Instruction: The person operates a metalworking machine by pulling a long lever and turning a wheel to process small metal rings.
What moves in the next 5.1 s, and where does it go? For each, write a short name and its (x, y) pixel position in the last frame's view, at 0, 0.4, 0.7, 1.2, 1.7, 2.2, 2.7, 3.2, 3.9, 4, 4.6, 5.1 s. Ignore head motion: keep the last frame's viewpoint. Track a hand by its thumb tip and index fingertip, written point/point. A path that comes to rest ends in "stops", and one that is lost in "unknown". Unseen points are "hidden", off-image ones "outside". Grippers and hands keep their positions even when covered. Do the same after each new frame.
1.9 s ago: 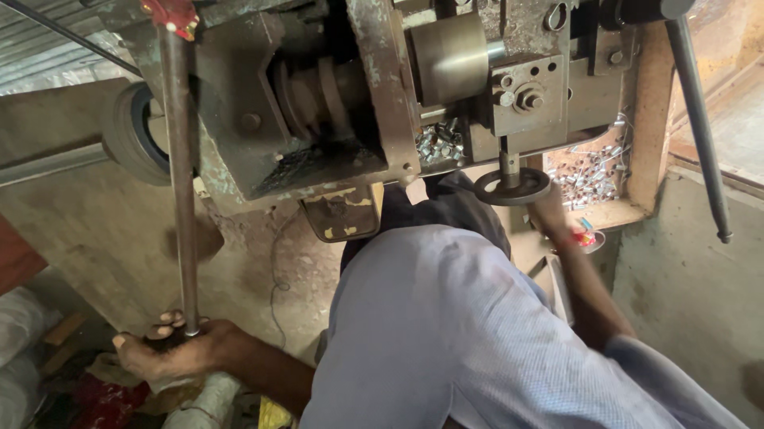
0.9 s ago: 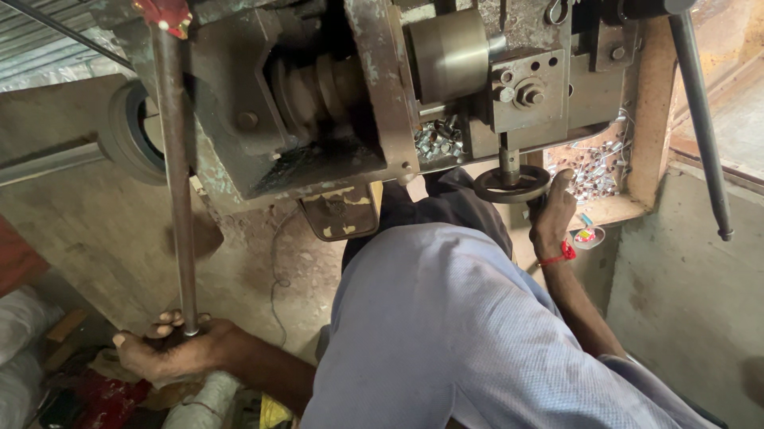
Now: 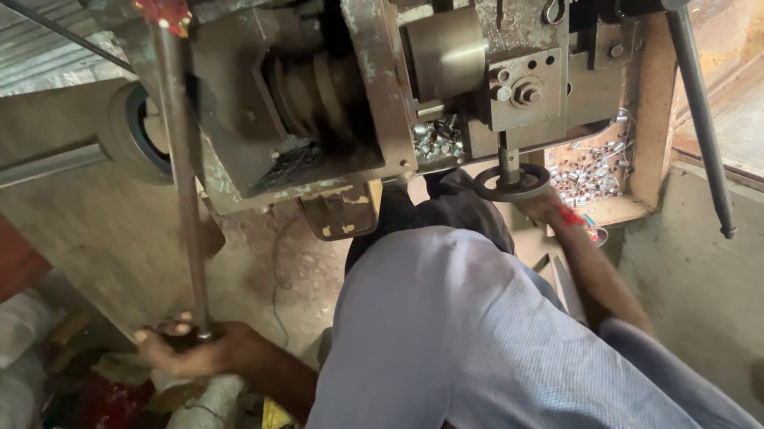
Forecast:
long steel lever: (185, 179) (181, 178) (179, 177) (178, 178) (176, 176) (171, 184) (176, 185) (172, 181) (167, 182) (166, 178) (176, 179) (185, 180)
left hand: (174, 314)/(136, 338) (154, 313)/(118, 336) (153, 315)/(117, 337) (142, 325)/(104, 330) (131, 341)/(117, 329) (157, 319)/(125, 341) (164, 315)/(127, 341) (170, 306)/(124, 340) (108, 354)/(120, 340) (113, 351)/(103, 338) (155, 314)/(115, 340) (113, 341)/(109, 327)
right hand: (505, 192)/(494, 188) (509, 203)/(501, 206) (486, 195)/(486, 197) (565, 170)/(528, 173) (506, 189)/(499, 193) (497, 204)/(492, 202) (487, 200)/(481, 198) (515, 190)/(500, 193) (567, 162)/(527, 176) (557, 166)/(524, 174) (499, 204)/(496, 210) (495, 200)/(488, 198)

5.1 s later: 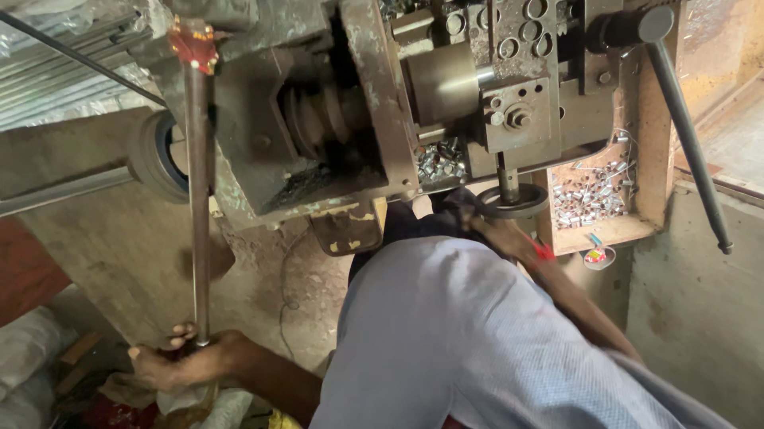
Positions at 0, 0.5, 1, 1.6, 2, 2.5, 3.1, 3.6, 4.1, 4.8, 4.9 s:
left hand: (128, 354)/(125, 341) (162, 328)/(117, 350) (145, 333)/(107, 349) (126, 351)/(132, 339) (124, 358)/(125, 339) (122, 363)/(130, 350) (119, 358)/(138, 346) (120, 363)/(139, 348) (126, 353)/(120, 346) (119, 360)/(131, 350) (121, 362)/(133, 349)
right hand: (495, 218)/(488, 216) (506, 210)/(496, 215) (564, 191)/(528, 209) (487, 205)/(484, 204) (485, 225)/(482, 224) (508, 220)/(499, 223) (553, 193)/(518, 190) (558, 191)/(527, 220) (523, 212)/(512, 219) (496, 217)/(489, 211) (516, 206)/(507, 202)

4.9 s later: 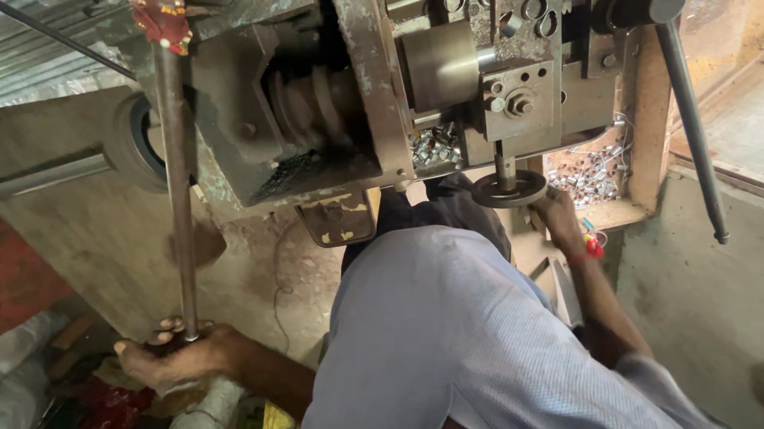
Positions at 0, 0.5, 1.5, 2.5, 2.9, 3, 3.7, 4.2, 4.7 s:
left hand: (111, 352)/(123, 339) (112, 349)/(138, 329) (107, 347)/(112, 332) (111, 348)/(133, 336) (113, 348)/(132, 333) (135, 340)/(124, 332) (139, 334)/(113, 336) (161, 315)/(117, 342) (127, 344)/(125, 333)
right hand: (519, 196)/(509, 191) (553, 186)/(520, 186) (517, 197)/(511, 200) (491, 199)/(490, 190) (558, 187)/(523, 186) (563, 184)/(526, 195) (473, 198)/(480, 196) (490, 196)/(474, 192) (513, 204)/(504, 205)

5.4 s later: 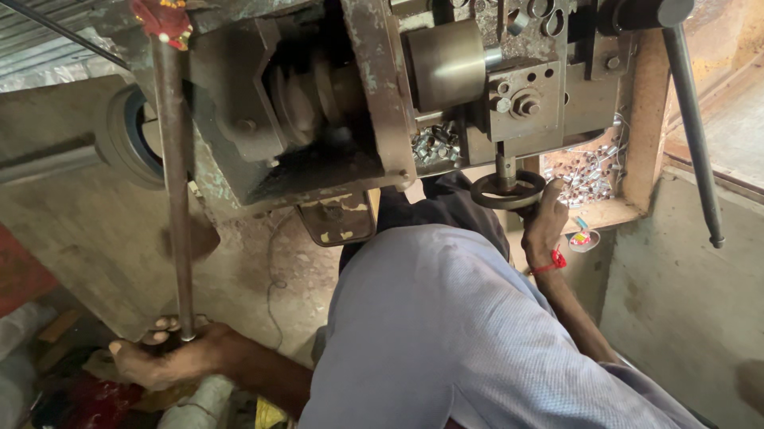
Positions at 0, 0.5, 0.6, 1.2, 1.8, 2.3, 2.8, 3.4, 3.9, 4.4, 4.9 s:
left hand: (108, 348)/(99, 334) (155, 328)/(121, 347) (114, 344)/(110, 332) (169, 321)/(137, 344) (145, 324)/(103, 342) (104, 356)/(116, 334) (127, 335)/(98, 340) (118, 342)/(97, 351) (146, 334)/(125, 335) (95, 355)/(102, 336) (99, 343)/(102, 338)
right hand: (560, 180)/(523, 181) (517, 194)/(505, 204) (481, 203)/(479, 196) (496, 193)/(495, 194) (493, 195)/(493, 190) (563, 179)/(523, 182) (564, 178)/(525, 191) (490, 189)/(484, 185) (502, 192)/(499, 188) (508, 191)/(504, 182) (559, 179)/(520, 179)

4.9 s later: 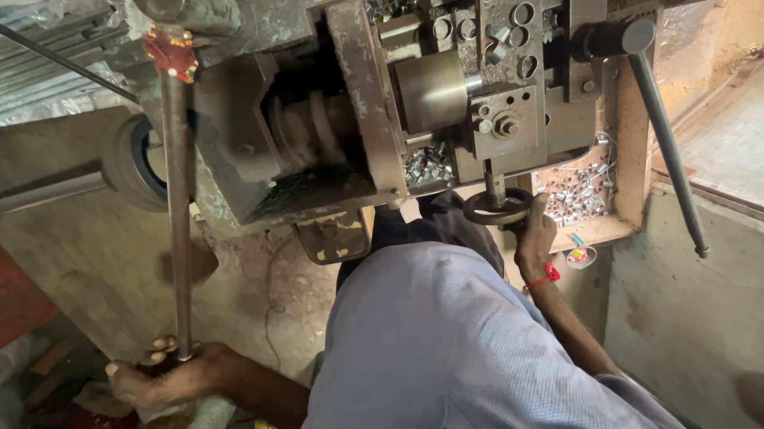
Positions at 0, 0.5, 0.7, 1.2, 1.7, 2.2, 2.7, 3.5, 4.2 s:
left hand: (103, 363)/(106, 357) (146, 344)/(109, 364) (136, 349)/(95, 363) (152, 338)/(108, 360) (101, 373)/(123, 355) (138, 355)/(108, 363) (96, 378)/(119, 358) (143, 348)/(116, 361) (135, 358)/(119, 360)
right hand: (546, 194)/(511, 195) (539, 195)/(516, 216) (468, 216)/(472, 206) (464, 219)/(459, 218) (497, 218)/(485, 217) (524, 202)/(501, 202) (548, 192)/(513, 202) (487, 229)/(481, 227) (500, 203)/(494, 203)

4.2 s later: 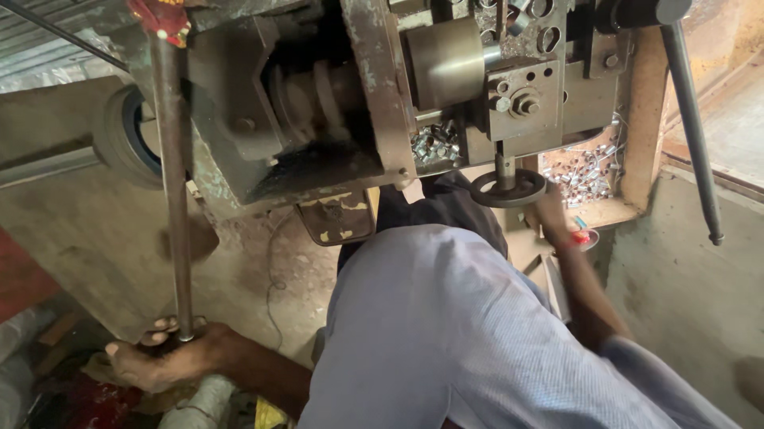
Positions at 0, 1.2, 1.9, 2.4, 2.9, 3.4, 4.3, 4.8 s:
left hand: (135, 338)/(119, 339) (135, 330)/(96, 339) (156, 321)/(117, 334) (125, 333)/(107, 334) (114, 339)/(121, 324) (121, 338)/(108, 328) (170, 319)/(133, 342) (143, 323)/(103, 338)
right hand: (511, 188)/(504, 188) (489, 196)/(490, 193) (507, 201)/(499, 188) (496, 195)/(493, 188) (564, 180)/(524, 178) (570, 177)/(539, 204) (497, 193)/(490, 190) (515, 187)/(509, 183)

